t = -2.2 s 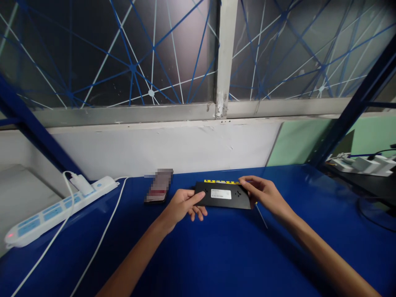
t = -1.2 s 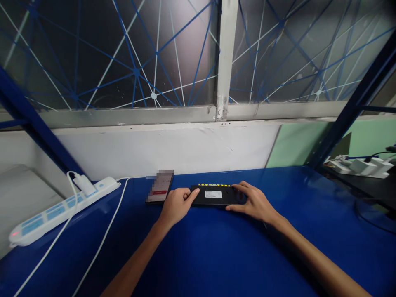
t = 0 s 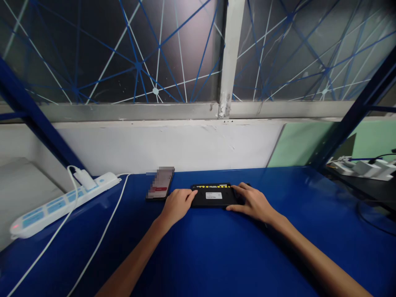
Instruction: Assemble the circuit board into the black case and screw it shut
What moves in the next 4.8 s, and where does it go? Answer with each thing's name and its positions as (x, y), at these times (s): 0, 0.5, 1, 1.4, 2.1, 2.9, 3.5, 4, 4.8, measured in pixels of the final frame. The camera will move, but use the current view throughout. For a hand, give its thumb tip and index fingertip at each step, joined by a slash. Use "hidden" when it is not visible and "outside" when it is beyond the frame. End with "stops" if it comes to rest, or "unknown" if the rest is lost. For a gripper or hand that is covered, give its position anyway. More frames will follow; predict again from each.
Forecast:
black labeled case base with yellow-port circuit board: (213, 196) (213, 197) (213, 196) (214, 196) (213, 197) (211, 201) (210, 202) (210, 205) (211, 207)
left hand: (196, 191)/(188, 205) (200, 198)/(190, 199) (198, 211)/(196, 190) (199, 212)/(196, 191) (196, 213)/(194, 194) (193, 219)/(191, 199) (193, 218)/(192, 198) (191, 222)/(190, 201) (191, 224)/(190, 201)
right hand: (227, 208)/(230, 192) (228, 209)/(230, 191) (229, 208)/(230, 190) (229, 206)/(230, 188) (228, 207)/(229, 188) (225, 214)/(225, 194) (230, 217)/(230, 193) (229, 218)/(228, 196) (231, 221)/(231, 199)

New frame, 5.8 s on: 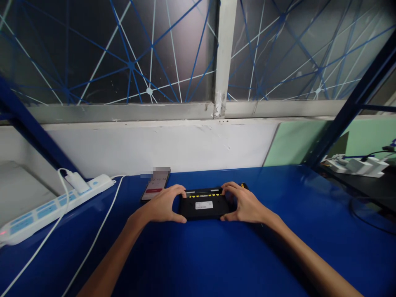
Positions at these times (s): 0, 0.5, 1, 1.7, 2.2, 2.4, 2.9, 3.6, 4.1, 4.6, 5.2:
right hand: (223, 221)/(224, 198) (223, 221)/(224, 197) (223, 223)/(223, 199) (223, 220)/(224, 198) (222, 220)/(223, 198) (222, 220)/(223, 198) (222, 221)/(224, 199) (227, 232)/(224, 201) (230, 228)/(225, 201) (229, 222)/(225, 199) (228, 223)/(224, 199)

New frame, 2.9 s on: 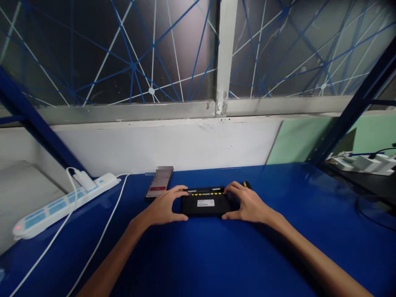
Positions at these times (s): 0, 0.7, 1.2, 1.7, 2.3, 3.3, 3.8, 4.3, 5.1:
right hand: (224, 218)/(226, 197) (230, 228)/(226, 199) (232, 225)/(227, 199) (231, 219)/(228, 196) (230, 220)/(226, 197) (230, 216)/(224, 195) (231, 219)/(225, 197) (231, 220)/(230, 200) (230, 230)/(230, 203)

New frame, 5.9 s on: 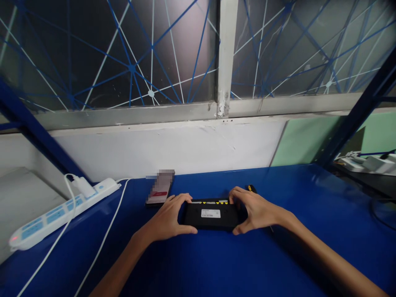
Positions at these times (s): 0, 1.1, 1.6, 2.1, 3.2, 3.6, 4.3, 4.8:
left hand: (196, 233)/(192, 205) (195, 232)/(191, 208) (195, 231)/(191, 207) (202, 228)/(191, 207) (195, 231)/(194, 206) (186, 228)/(191, 204) (194, 227)/(192, 204) (194, 229)/(192, 205)
right hand: (238, 236)/(235, 207) (236, 232)/(233, 206) (238, 231)/(232, 204) (239, 215)/(229, 196) (229, 226)/(225, 199) (225, 234)/(227, 207) (229, 226)/(228, 200) (229, 226)/(227, 202)

